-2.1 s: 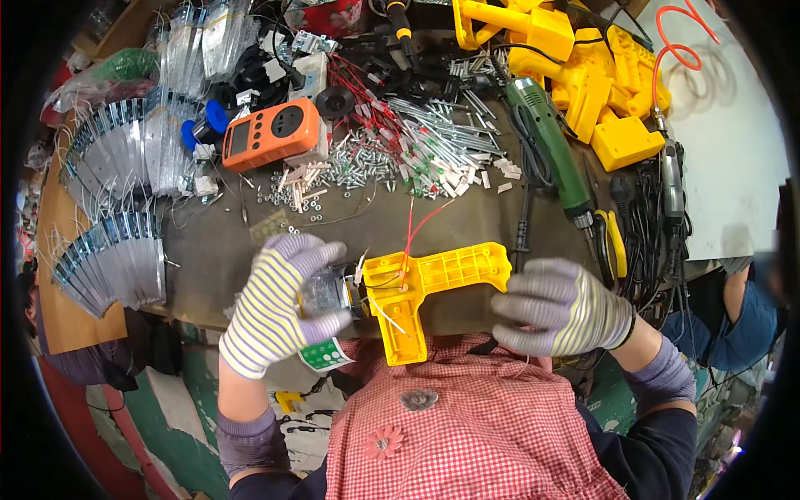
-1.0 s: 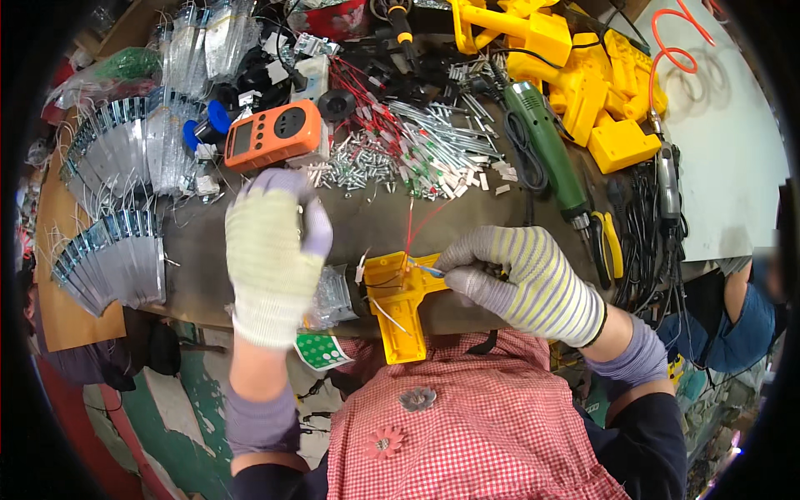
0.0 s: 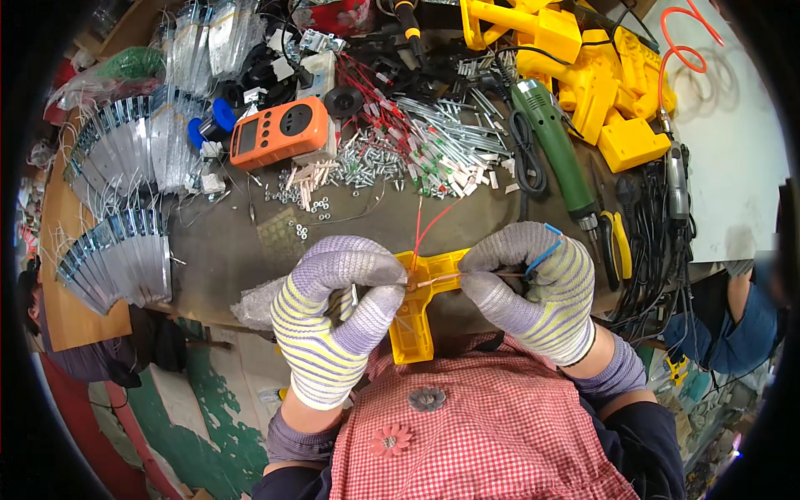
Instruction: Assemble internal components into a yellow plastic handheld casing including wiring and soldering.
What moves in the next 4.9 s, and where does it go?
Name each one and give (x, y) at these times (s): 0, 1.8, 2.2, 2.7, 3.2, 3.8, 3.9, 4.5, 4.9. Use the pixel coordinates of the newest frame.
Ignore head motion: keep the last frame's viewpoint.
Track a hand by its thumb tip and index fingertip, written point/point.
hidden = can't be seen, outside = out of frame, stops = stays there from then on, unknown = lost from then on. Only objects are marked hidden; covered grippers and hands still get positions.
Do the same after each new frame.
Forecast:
black power cord: (528, 184) (523, 188) (536, 183) (533, 182) (529, 186) (517, 186) (516, 187) (511, 191) (502, 193)
narrow white insulating sleeve: (425, 284) hidden hidden hidden hidden (409, 329) (409, 329) (457, 343) (423, 300)
left hand: (396, 291)/(384, 278) (413, 309)/(418, 235) (353, 342)/(344, 297) (394, 318)/(391, 295) (384, 317)/(373, 299) (381, 296)/(379, 278) (384, 295)/(379, 279) (401, 314)/(390, 297) (394, 304)/(387, 290)
right hand: (464, 282)/(472, 265) (441, 327)/(436, 304) (467, 286)/(459, 266) (405, 262)/(430, 245) (403, 251)/(413, 239) (394, 306)/(405, 290) (392, 304)/(407, 289) (428, 312)/(416, 290) (427, 308)/(432, 288)

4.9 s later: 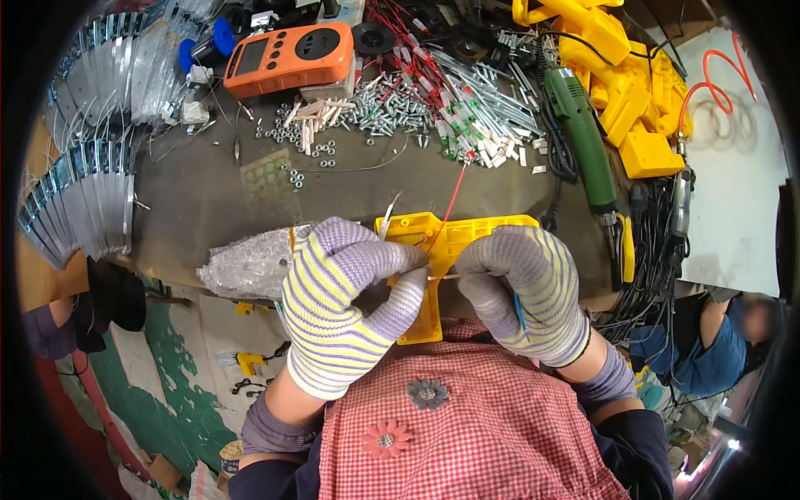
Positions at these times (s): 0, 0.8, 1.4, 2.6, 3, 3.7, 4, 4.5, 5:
black power cord: (559, 171) (558, 172) (558, 172) (565, 171) (561, 173) (518, 269) (556, 152) stops
narrow white insulating sleeve: (452, 276) hidden hidden (492, 300) stops
left hand: (408, 277)/(406, 259) (418, 277)/(417, 265) (408, 291)/(405, 271) (432, 244)/(389, 113) (461, 211)/(454, 144) (464, 238)/(478, 148) (457, 253)/(520, 165) (465, 248)/(519, 155) (457, 252)/(510, 155)
right hand: (453, 286)/(462, 263) (462, 290)/(468, 272) (450, 312)/(451, 300) (520, 311)/(530, 282) (479, 247)/(487, 235) (503, 223)/(507, 205) (504, 257)/(495, 243) (516, 269)/(527, 258) (516, 275)/(521, 278)

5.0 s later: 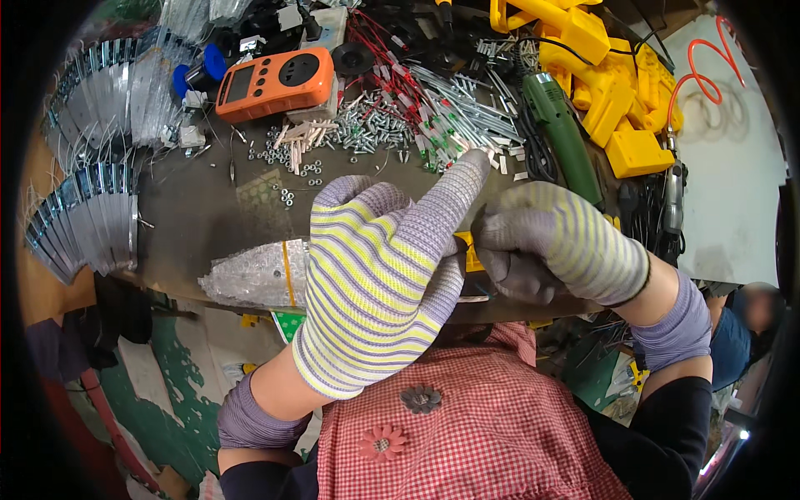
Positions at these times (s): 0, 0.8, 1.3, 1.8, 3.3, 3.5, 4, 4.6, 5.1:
black power cord: (539, 160) (535, 146) (532, 146) (538, 144) (540, 176) stops
soldering iron with black and orange handle: (444, 5) (444, 5) (444, 5) (444, 5) (652, 166) (636, 183) (597, 204) (582, 199) (606, 192)
solder wire strand: (358, 182) (358, 182) (358, 182) (358, 182) (358, 182) (265, 172) (258, 210) (285, 205) (243, 208)
left hand: (434, 261)/(475, 167) (448, 274)/(475, 173) (438, 267)/(461, 166) (449, 268)/(481, 166) (314, 180)/(309, 163) (368, 172)/(355, 163) (377, 278)/(376, 263) (398, 262)/(394, 254) (300, 249)/(297, 233)
right hand: (494, 281)/(500, 285) (502, 277)/(510, 254) (489, 264)/(502, 240) (491, 263)/(496, 234) (703, 147)/(678, 130) (686, 157)/(664, 147) (658, 155)/(625, 147) (654, 150)/(625, 139) (664, 150)/(640, 135)

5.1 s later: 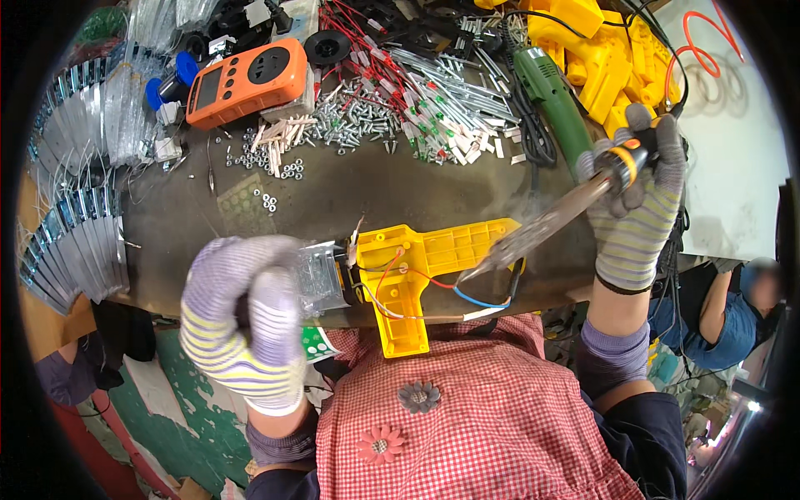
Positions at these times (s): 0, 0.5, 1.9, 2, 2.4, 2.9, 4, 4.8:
soldering iron with black and orange handle: (610, 174) (508, 137) (505, 168) (484, 170) (445, 195) (462, 173) outside outside
solder wire strand: (215, 229) (225, 223) (246, 251) (247, 252) (247, 248) (214, 253) (202, 243) (202, 243)
narrow white insulating sleeve: (480, 314) (480, 314) (480, 314) (480, 314) (480, 314) (480, 314) (480, 314) (425, 287)
left hand: (281, 266)/(277, 248) (316, 237)/(313, 228) (384, 324)/(381, 315) (385, 319)/(382, 310) (398, 322)/(388, 303) (335, 297)/(328, 282) (280, 235)/(258, 208) (379, 303)/(371, 293)
right hand: (668, 126)/(640, 110) (579, 78)/(546, 76) outside outside outside/(428, 25) outside/(466, 12) (500, 78)/(501, 74) (450, 293)/(456, 261)

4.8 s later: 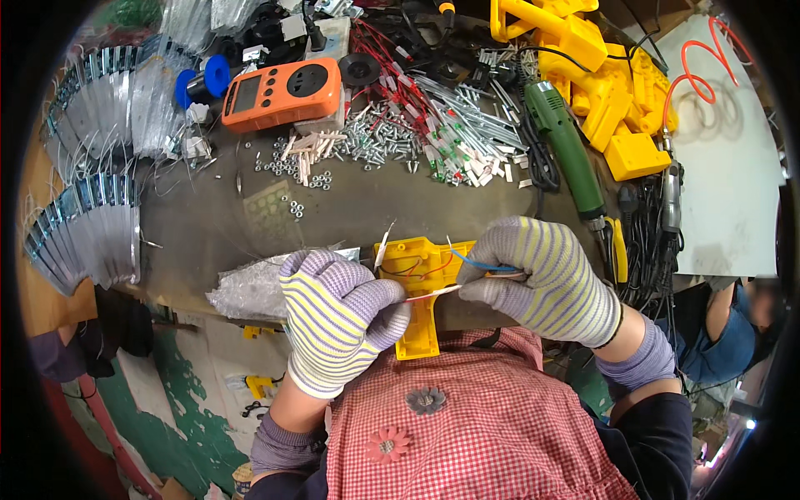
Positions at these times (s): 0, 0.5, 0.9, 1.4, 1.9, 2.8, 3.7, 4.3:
black power cord: (542, 181) (539, 180) (542, 180) (545, 180) (540, 228) (547, 176) (530, 235) (575, 172)
narrow white insulating sleeve: (445, 290) (436, 293) (428, 280) hidden hidden hidden hidden (461, 273)
left hand: (396, 308)/(390, 297) (410, 307)/(407, 291) (409, 302)/(405, 282) (455, 295)/(460, 269) (450, 280)/(447, 266) (449, 281)/(442, 270) (458, 281)/(454, 267) (378, 314)/(350, 224)
right hand: (465, 298)/(471, 271) (460, 296)/(467, 271) (477, 307)/(487, 277) (479, 304)/(493, 275) (504, 171)/(500, 158) (505, 252)/(502, 236) (526, 173)/(541, 149) (569, 124)/(578, 90)

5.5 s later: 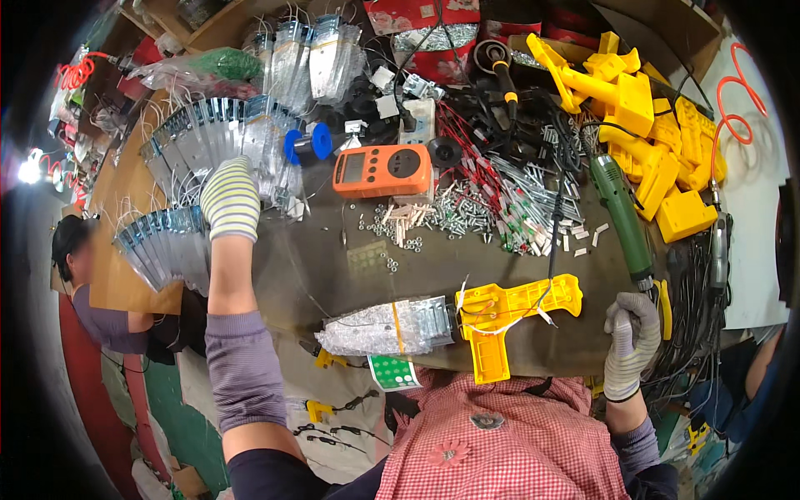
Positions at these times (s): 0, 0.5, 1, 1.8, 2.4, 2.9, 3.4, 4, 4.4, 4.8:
yellow casing half with bubble-wrapped blade: (485, 312) (485, 312) (485, 312) (485, 312) (485, 312) (485, 312) (485, 312) (485, 312) (468, 287) (472, 287)
short thin metal wire: hidden hidden hidden (491, 405) (496, 381) (512, 344) (468, 334) hidden hidden hidden
left hand: (249, 174)/(245, 171) (359, 67)/(349, 64) (315, 28)/(336, 36) (467, 403)/(469, 393) (442, 395)/(470, 374) (465, 390)/(475, 354) (466, 395)/(473, 361) (453, 398)/(465, 368) (428, 331)/(428, 272) (430, 324)/(428, 272)
right hand: (618, 313)/(620, 301) (585, 345)/(584, 338) (577, 354)/(575, 347) (534, 412)/(515, 398) (536, 392)/(524, 374) (564, 366)/(556, 354) (508, 345)/(497, 331) (480, 339)/(464, 311) (475, 318)/(466, 299) (481, 349)/(482, 327)

